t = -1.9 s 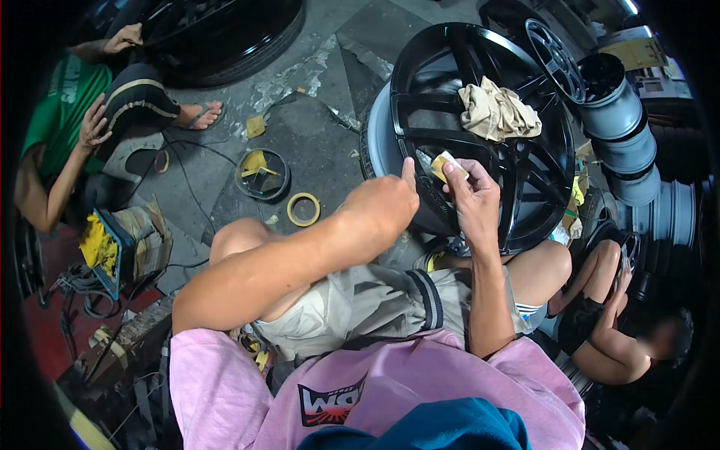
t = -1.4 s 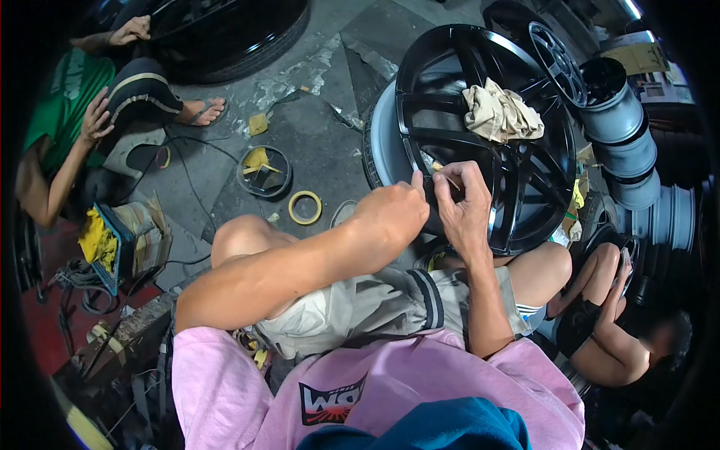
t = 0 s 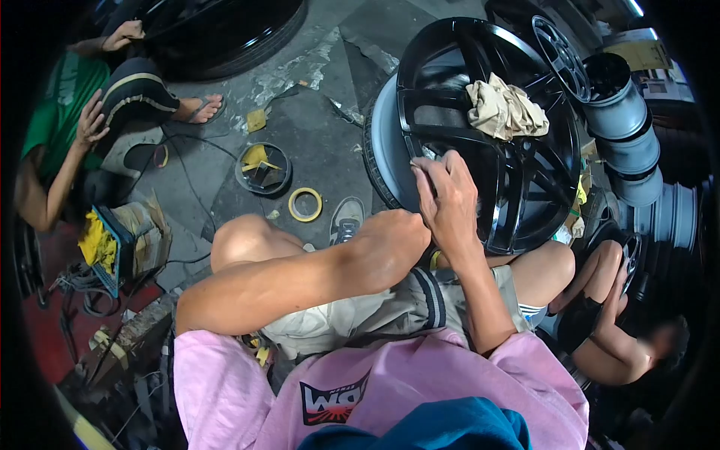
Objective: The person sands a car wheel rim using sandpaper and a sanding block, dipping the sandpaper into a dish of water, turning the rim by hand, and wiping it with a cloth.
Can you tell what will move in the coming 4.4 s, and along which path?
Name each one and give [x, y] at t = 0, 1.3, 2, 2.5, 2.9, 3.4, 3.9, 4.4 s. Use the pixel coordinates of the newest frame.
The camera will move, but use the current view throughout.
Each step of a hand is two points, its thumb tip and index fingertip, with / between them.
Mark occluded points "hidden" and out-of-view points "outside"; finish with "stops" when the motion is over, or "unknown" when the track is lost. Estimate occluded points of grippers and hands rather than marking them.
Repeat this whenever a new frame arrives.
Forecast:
small yellow-faced sanding block: hidden hidden hidden hidden hidden [462, 168] [437, 168] [433, 160]
left hand: [398, 257]/[401, 250] [398, 250]/[402, 241] [406, 240]/[408, 237] [402, 237]/[404, 234] [406, 238]/[407, 233] [383, 198]/[406, 145] [404, 243]/[414, 235] [405, 243]/[407, 238]
right hand: [421, 176]/[422, 164] [421, 171]/[419, 163] [422, 171]/[422, 162] [423, 177]/[423, 167] [420, 162]/[421, 154] [458, 159]/[452, 163] [424, 164]/[433, 167] [422, 160]/[437, 169]

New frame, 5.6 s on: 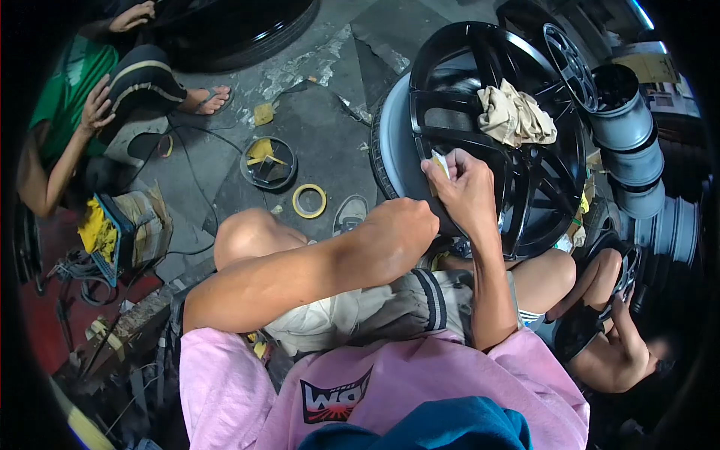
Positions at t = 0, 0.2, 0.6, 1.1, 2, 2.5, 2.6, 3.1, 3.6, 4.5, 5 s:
small yellow-faced sanding block: [440, 164] [441, 176] [442, 176] [442, 154] [413, 42] [347, 38] [355, 35] [363, 59] [294, 125] [241, 252] hidden
folded yellow sandpaper: hidden hidden hidden hidden [463, 167] [433, 182] [429, 178] [416, 157] [417, 173] [441, 193] [439, 197]
left hand: [405, 241]/[406, 238] [410, 244]/[417, 234] [407, 240]/[411, 233] [406, 205]/[418, 191] [425, 67]/[411, 59] [359, 55]/[344, 49] [365, 56]/[351, 50] [368, 73]/[353, 70] [295, 133]/[289, 137] [236, 259]/[230, 261] [261, 318]/[257, 305]
right hand: [430, 166]/[445, 181] [430, 169]/[444, 183] [431, 168]/[447, 185] [435, 146]/[445, 159] [472, 189]/[476, 161] [436, 199]/[437, 173] [436, 198]/[435, 172] [429, 185]/[427, 157] [428, 199]/[425, 165] [456, 210]/[446, 181] [441, 219]/[443, 187]

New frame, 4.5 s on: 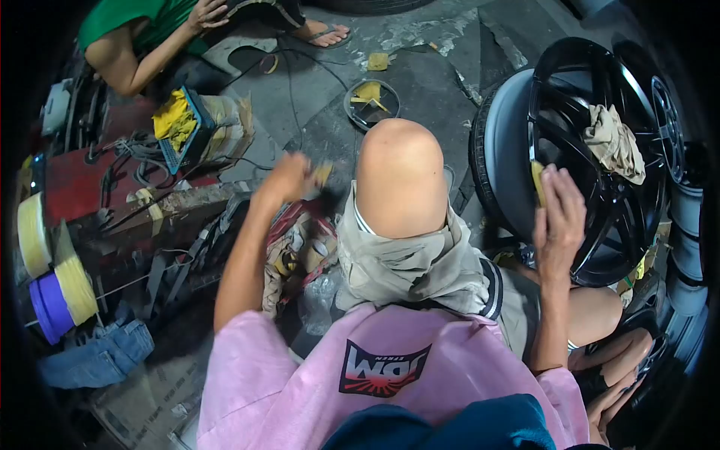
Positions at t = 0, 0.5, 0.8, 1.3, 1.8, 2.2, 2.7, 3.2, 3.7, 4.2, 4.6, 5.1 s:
black car wheel rim: [594, 160] [594, 160] [594, 160] [596, 167] [598, 170] [598, 168] [598, 175] [591, 167] stops
beige cloth: [613, 143] [613, 143] [613, 143] [613, 143] [613, 143] [613, 143] [623, 157] [553, 161] [518, 170] [540, 218] [578, 87] [547, 45]
folded yellow sandpaper: [539, 181] [534, 184] [535, 175] [545, 212] [551, 223] [556, 232] [585, 286] [585, 277] [588, 281] [579, 287] [564, 262] [560, 247]
left hand: [314, 179]/[306, 179] [312, 247]/[313, 234] [346, 256]/[363, 233] [288, 167]/[295, 158] [543, 190]/[558, 171] [521, 195]/[553, 188] [637, 192]/[647, 165] [576, 201]/[584, 182] [517, 197]/[544, 197] [536, 241]/[559, 250] [594, 115]/[605, 105] [583, 69]/[573, 46]
right hand: [546, 204]/[547, 170] [529, 208]/[543, 175] [529, 196]/[539, 159] [534, 231]/[549, 202] [541, 161]/[546, 149] [546, 249]/[564, 230] [570, 298]/[592, 286] [570, 288]/[589, 279] [577, 290]/[590, 282] [566, 293]/[582, 285] [550, 278]/[556, 255] [550, 269]/[554, 246]

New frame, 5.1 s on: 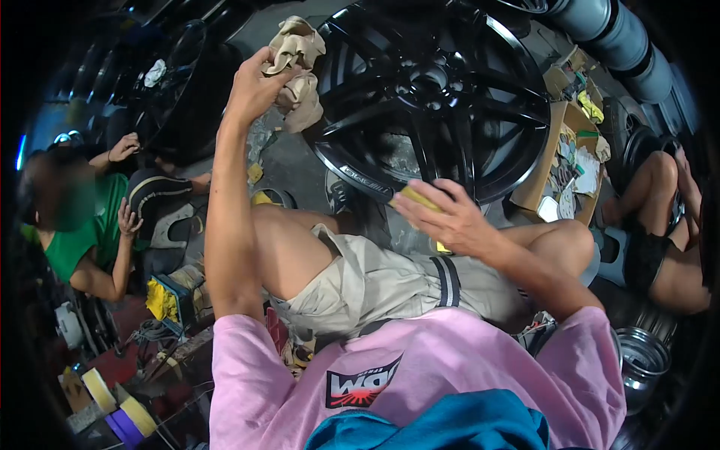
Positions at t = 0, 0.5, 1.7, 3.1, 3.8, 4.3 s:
beige cloth: [296, 70] [237, 81] [317, 178] [321, 156] [288, 106] [349, 82]
folded yellow sandpaper: [417, 199] hidden hidden hidden hidden [503, 178]
left hand: [297, 71]/[283, 63] [232, 80]/[226, 72] [337, 146]/[331, 148] [328, 120]/[325, 125] [305, 82]/[299, 86] [366, 92]/[349, 87]
right hand: [430, 223]/[406, 206] [546, 179]/[545, 160] [510, 69]/[513, 80] [510, 89]/[513, 108] [490, 111]/[493, 127] [503, 196]/[496, 178]

